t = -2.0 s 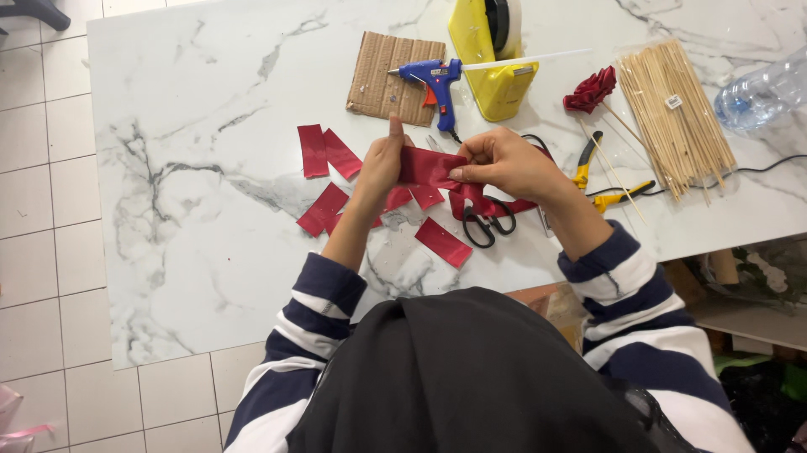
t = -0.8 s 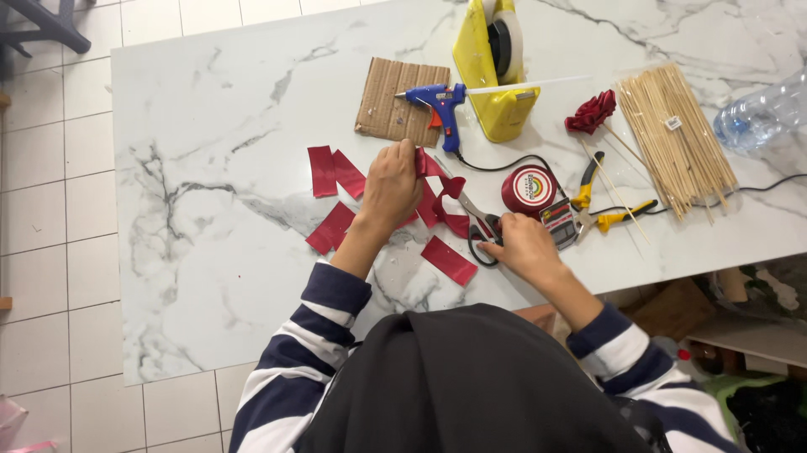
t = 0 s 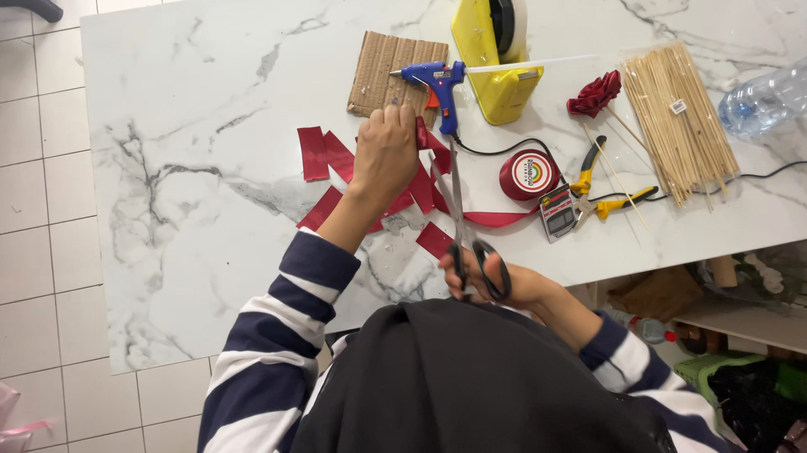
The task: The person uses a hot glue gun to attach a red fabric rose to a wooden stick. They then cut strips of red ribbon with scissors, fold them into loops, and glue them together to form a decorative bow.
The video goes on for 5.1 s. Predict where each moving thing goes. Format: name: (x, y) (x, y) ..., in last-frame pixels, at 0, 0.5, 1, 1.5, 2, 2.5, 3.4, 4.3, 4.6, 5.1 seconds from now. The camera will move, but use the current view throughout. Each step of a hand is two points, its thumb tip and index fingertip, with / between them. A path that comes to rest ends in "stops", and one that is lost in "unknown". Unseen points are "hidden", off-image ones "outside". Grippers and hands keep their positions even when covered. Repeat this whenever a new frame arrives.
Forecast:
black-handled scissors: (462, 229) (438, 199) (438, 203) (443, 206) (449, 205) (444, 202) (449, 203) (456, 210) (453, 208) (447, 241)
long unwound red ribbon: (440, 161) (446, 167) (445, 162) (447, 155) (460, 153) (453, 159) (455, 162) (439, 202) (436, 200) (459, 175)
left hand: (410, 138)/(407, 126) (407, 154)/(405, 143) (406, 152)/(405, 141) (409, 155)/(407, 140) (419, 155)/(417, 139) (414, 154)/(412, 142) (422, 156)/(420, 144) (427, 164)/(427, 151) (425, 163)/(427, 154) (393, 109)/(390, 126)
right hand: (496, 257)/(441, 268) (458, 217)/(417, 240) (453, 226)/(428, 245) (453, 231)/(438, 248) (463, 236)/(429, 252) (455, 225)/(430, 246) (462, 229)/(436, 249) (459, 246)/(437, 265) (455, 246)/(443, 258) (489, 280)/(438, 298)

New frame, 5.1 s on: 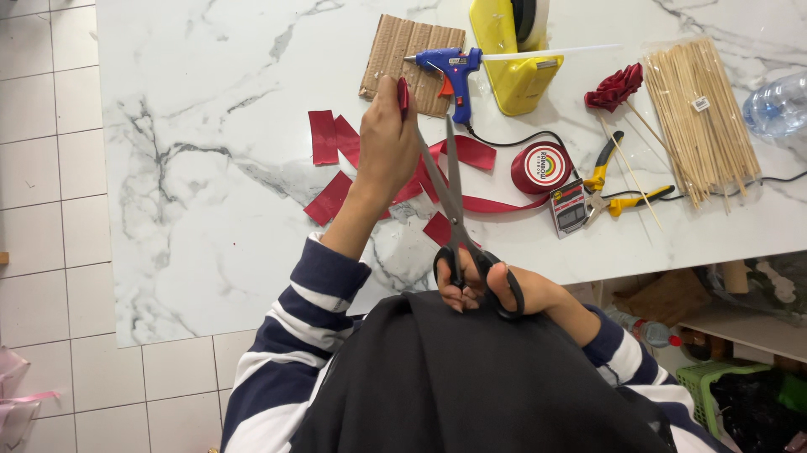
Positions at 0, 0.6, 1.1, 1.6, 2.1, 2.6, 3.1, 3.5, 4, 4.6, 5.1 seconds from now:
black-handled scissors: (458, 229) (453, 221) (458, 192) (461, 193) (466, 188) (470, 188) (521, 177) (482, 248) (445, 237) stops
long unwound red ribbon: (469, 151) (469, 151) (469, 151) (469, 151) (469, 151) (469, 151) (469, 151) (469, 151) (469, 151) (457, 156) (433, 103)
small printed card: (569, 208) (569, 208) (569, 208) (569, 208) (569, 208) (569, 208) (569, 208) (569, 208) (569, 208) (561, 202) (551, 180)
short red ribbon piece: (403, 97) (413, 99) (446, 129) (454, 135) (462, 142) (466, 145) (415, 134) (336, 178) (336, 172) stops
short red ribbon piece: (324, 137) (324, 137) (324, 137) (324, 137) (324, 137) (324, 137) (324, 137) (315, 133) (311, 117) stops
left hand: (408, 92)/(405, 110) (406, 114)/(408, 111) (433, 131)/(432, 119) (440, 136)/(445, 132) (449, 139)/(455, 138) (453, 145)/(455, 142) (418, 155)/(408, 139) (384, 168)/(368, 139) (393, 158)/(398, 145) (450, 158)/(452, 142) (460, 142)/(470, 124)
right hand: (500, 268)/(445, 286) (498, 251)/(445, 276) (504, 216)/(424, 241) (493, 224)/(447, 249) (503, 217)/(444, 237) (500, 213)/(452, 237) (495, 207)/(496, 210) (499, 271)/(508, 249) (473, 260)/(478, 235) (547, 218)/(576, 191) (558, 191)/(583, 187)

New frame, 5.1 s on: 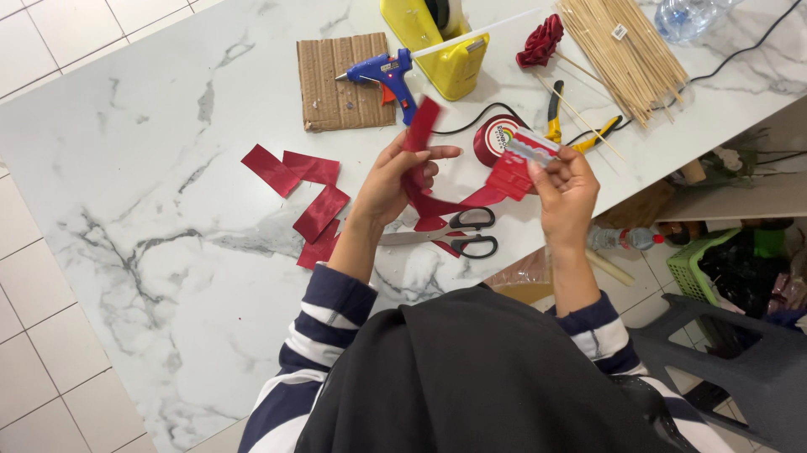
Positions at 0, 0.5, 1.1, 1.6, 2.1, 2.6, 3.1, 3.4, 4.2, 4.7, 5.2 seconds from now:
long unwound red ribbon: (417, 157) (460, 161) (436, 153) (446, 185) (449, 186) (456, 159) (464, 211) (462, 225) (480, 193) (464, 177) (464, 189)
small printed card: (523, 161) (508, 153) (428, 170) (438, 201) (448, 193) (446, 168) (458, 226) (459, 243) (481, 242) (468, 218) (466, 234)
left hand: (428, 155)/(431, 134) (424, 178)/(439, 168) (431, 176)/(391, 131) (446, 185)/(442, 168) (435, 167)/(441, 165) (396, 167)/(431, 229) (442, 185)/(455, 197) (420, 164)/(463, 194) (484, 191)/(490, 160) (460, 154)/(465, 137) (463, 163)/(467, 143)
right hand: (529, 164)/(549, 152) (508, 192)/(516, 169) (452, 185)/(461, 170) (464, 164)/(471, 172) (471, 164)/(466, 164) (482, 133)/(482, 143) (482, 182)/(485, 186) (477, 197)/(479, 204) (495, 194)/(498, 205) (501, 188)/(511, 168) (489, 210)/(485, 222)

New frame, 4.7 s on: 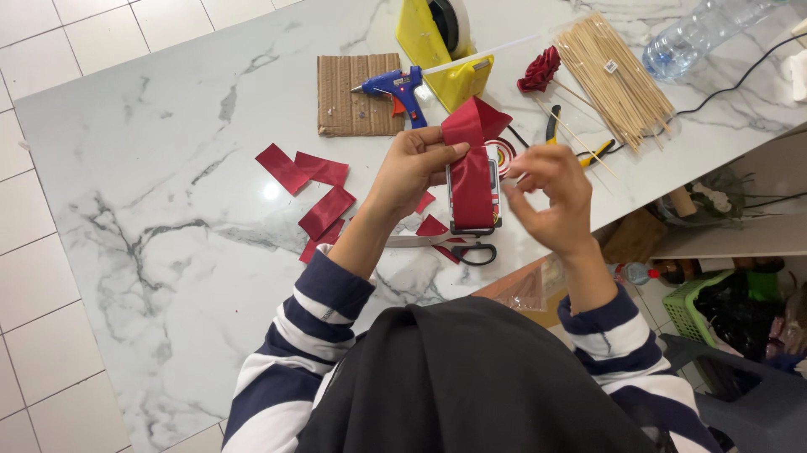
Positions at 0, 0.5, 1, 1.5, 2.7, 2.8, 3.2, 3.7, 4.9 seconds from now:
long unwound red ribbon: (470, 164) (470, 173) (475, 180) (484, 166) (495, 188) (495, 189) (510, 199) (525, 194) (517, 195)
small printed card: (474, 191) (472, 201) (478, 209) (488, 203) (490, 223) (491, 225) (504, 241) (524, 219) (521, 220)
left hand: (466, 148)/(472, 136) (469, 158)/(473, 142) (475, 170)/(483, 156) (480, 168)/(492, 172) (489, 185)/(495, 181) (488, 193)/(495, 189) (514, 190)/(525, 194) (517, 182)/(533, 188) (519, 183)/(527, 182)
right hand: (504, 181)/(514, 160) (492, 197)/(488, 208) (491, 192)/(484, 194) (502, 199)/(496, 201) (509, 207)/(502, 206) (510, 209)/(499, 215) (525, 226)/(516, 235) (536, 223)/(537, 225) (538, 221)/(535, 218)

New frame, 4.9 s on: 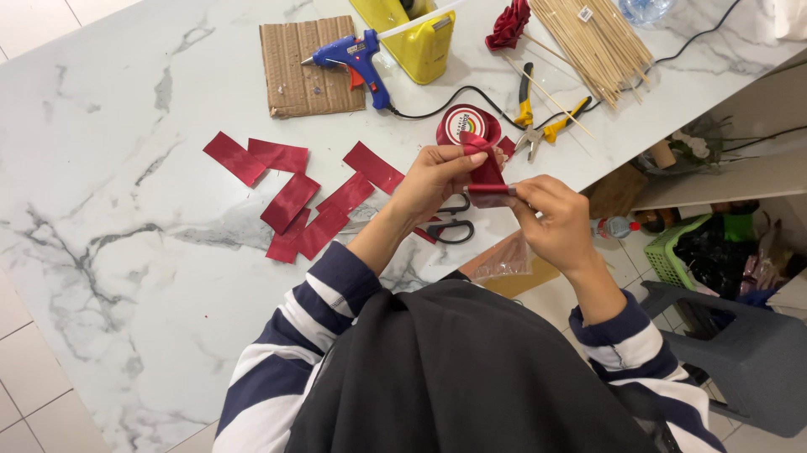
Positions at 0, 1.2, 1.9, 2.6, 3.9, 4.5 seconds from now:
roll of red satin ribbon: (465, 127) (465, 127) (465, 127) (458, 128) (485, 103) (477, 126)
long unwound red ribbon: (484, 167) (483, 156) (481, 194) (488, 199) (435, 178) (411, 134)
small printed card: (490, 194) (476, 207) (478, 232) (467, 252) (416, 233) (420, 171)
left hand: (485, 155)/(494, 152) (479, 185)/(481, 173) (480, 207)/(485, 193) (476, 230)/(487, 219) (420, 207)/(426, 200) (409, 144)/(410, 116)
right hand: (508, 193)/(504, 191) (498, 165)/(500, 159) (492, 162)/(475, 132) (447, 153)/(428, 115) (476, 111)/(502, 64) (506, 141)/(480, 124)

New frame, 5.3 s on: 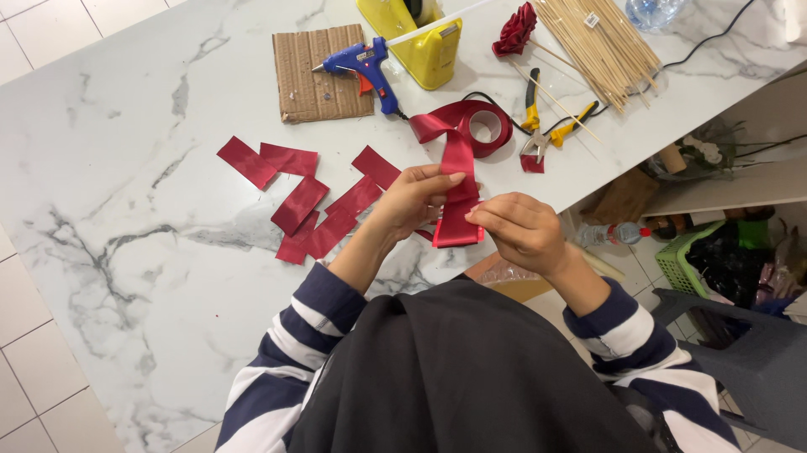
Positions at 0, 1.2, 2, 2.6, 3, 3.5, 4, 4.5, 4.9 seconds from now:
long unwound red ribbon: (458, 176) (466, 169) (465, 173) (480, 178) (496, 179) (492, 167) (499, 210) (492, 161) (466, 156)
small printed card: (459, 221) (471, 234) (456, 214) (475, 225) (499, 216) (495, 203) (476, 244) (435, 230) (460, 206)
left hand: (461, 179)/(469, 177) (474, 205)/(477, 202) (460, 184)/(454, 191) (470, 188)/(481, 178) (495, 163)/(501, 159) (502, 181)/(505, 169) (491, 226)/(494, 213) (453, 203)/(463, 185) (463, 174)/(470, 162)
right hand: (476, 212)/(466, 220) (470, 173)/(461, 128) (540, 91)/(544, 90) (501, 230)/(480, 229) (512, 216)/(506, 214) (508, 202)/(511, 202) (515, 164)/(507, 109) (596, 123)/(613, 98) (485, 203)/(479, 198)

